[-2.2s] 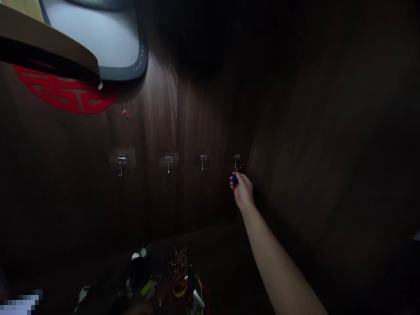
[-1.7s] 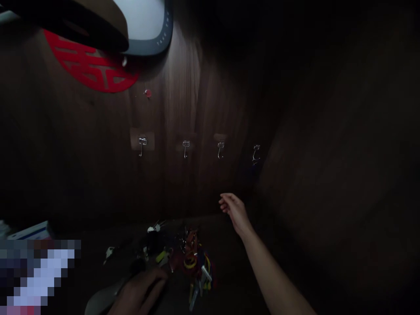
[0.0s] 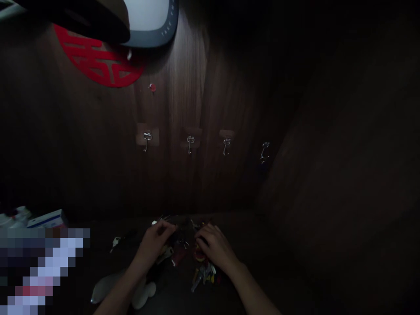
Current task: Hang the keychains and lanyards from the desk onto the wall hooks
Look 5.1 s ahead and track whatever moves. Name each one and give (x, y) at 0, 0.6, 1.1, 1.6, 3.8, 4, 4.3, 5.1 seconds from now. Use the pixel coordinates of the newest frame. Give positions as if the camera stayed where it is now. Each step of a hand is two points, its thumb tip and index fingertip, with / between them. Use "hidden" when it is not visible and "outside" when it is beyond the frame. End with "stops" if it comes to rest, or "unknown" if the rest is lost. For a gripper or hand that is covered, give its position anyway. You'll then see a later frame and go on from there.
blue key fob: hidden (172, 244) (174, 249) (183, 248) (263, 175) (258, 173) stops
left hand: (175, 224)/(175, 232) (168, 232)/(171, 233) (175, 237)/(179, 239) (189, 256)/(190, 240) unknown
right hand: (199, 239)/(194, 241) (188, 246)/(177, 236) (189, 245)/(184, 245) (198, 227)/(205, 232) (257, 172)/(261, 172) (251, 188)/(255, 186) (239, 212)/(240, 210) (215, 253)/(203, 248)

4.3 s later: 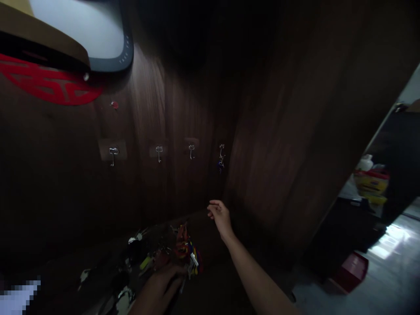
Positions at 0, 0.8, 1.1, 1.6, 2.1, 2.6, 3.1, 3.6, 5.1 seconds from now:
red and yellow lanyard key bunch: (186, 249) (184, 253) (192, 246) (198, 252) (195, 251) (202, 241) stops
keychain with red card tag: hidden hidden hidden hidden hidden hidden (178, 256) (178, 266) (173, 279)
left hand: (185, 279)/(191, 281) (162, 270)/(169, 252) (156, 281)/(166, 259) (137, 283)/(146, 267) (138, 278)/(143, 253) (140, 284)/(152, 258) (142, 281)/(151, 258) (155, 269)/(161, 249) (173, 263)/(176, 259)
right hand: (210, 205)/(210, 203) (195, 247)/(184, 246) (203, 241)/(195, 240) (209, 241)/(202, 246) (209, 239)/(198, 232) (168, 266)/(159, 253) (184, 244)/(178, 245) (183, 242)/(182, 240) (182, 241)/(178, 238)

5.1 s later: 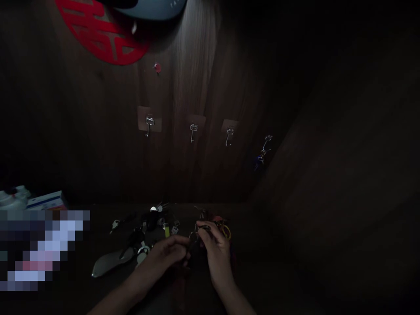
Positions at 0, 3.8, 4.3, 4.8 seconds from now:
keychain with red card tag: (186, 262) (252, 180) stops
left hand: (189, 249)/(191, 244) (194, 263)/(196, 264) (185, 246)/(187, 247) (173, 231)/(175, 230)
right hand: (200, 229)/(197, 225) (249, 193)/(252, 188) (219, 208)/(216, 205) (183, 263)/(177, 253)

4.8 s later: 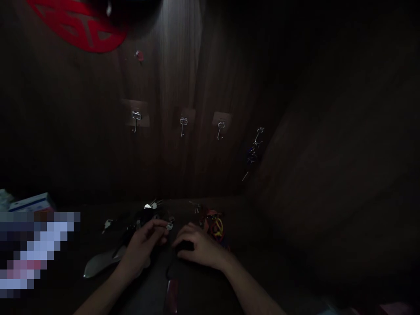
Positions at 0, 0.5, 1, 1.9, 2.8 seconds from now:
black strap keychain with red tag: (172, 292) (175, 267) (170, 253) (166, 256) (178, 251)
left hand: (166, 227)/(167, 226) (169, 234)/(175, 229) (174, 234)/(177, 231) (175, 232)/(175, 238) (175, 242)/(181, 241)
right hand: (177, 257)/(171, 249) (180, 229)/(184, 229) (178, 228)/(183, 230) (178, 228)/(179, 229) (171, 244)/(181, 236)

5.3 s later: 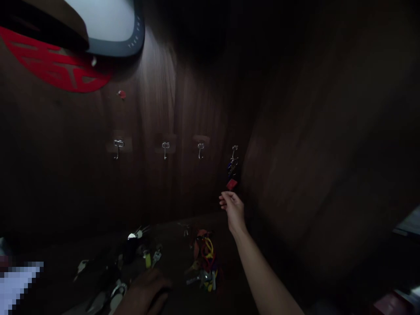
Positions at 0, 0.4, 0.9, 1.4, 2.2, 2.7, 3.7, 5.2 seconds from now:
keys with yellow tag: (150, 259) (150, 259) (150, 259) (150, 259) (144, 271) (145, 272) (156, 262) (202, 164)
left hand: (164, 294)/(173, 293) (159, 297)/(171, 296) (146, 269)/(158, 263) (139, 265)/(149, 249) (146, 257)/(147, 265) (151, 251)/(150, 261) (153, 259)/(155, 244) unknown
right hand: (223, 192)/(223, 195) (193, 216)/(194, 221) (170, 255)/(162, 256) (161, 264)/(149, 252) (178, 241)/(172, 240) (160, 257)/(151, 255) (164, 252)/(159, 255) (203, 156)/(202, 156)

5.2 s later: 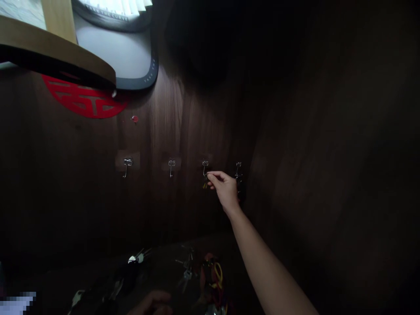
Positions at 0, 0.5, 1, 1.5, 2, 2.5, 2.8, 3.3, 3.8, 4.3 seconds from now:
small dark keychain: hidden hidden hidden hidden hidden hidden hidden (146, 293) (159, 293) (162, 291)
right hand: (209, 175)/(207, 175) (206, 176)/(207, 177) (208, 199)/(210, 200) (178, 267)/(173, 272) (174, 281)/(167, 286) (175, 281)/(167, 285) (174, 282)/(167, 286) (156, 297)/(151, 297) (163, 278)/(164, 284) (163, 275)/(165, 280)

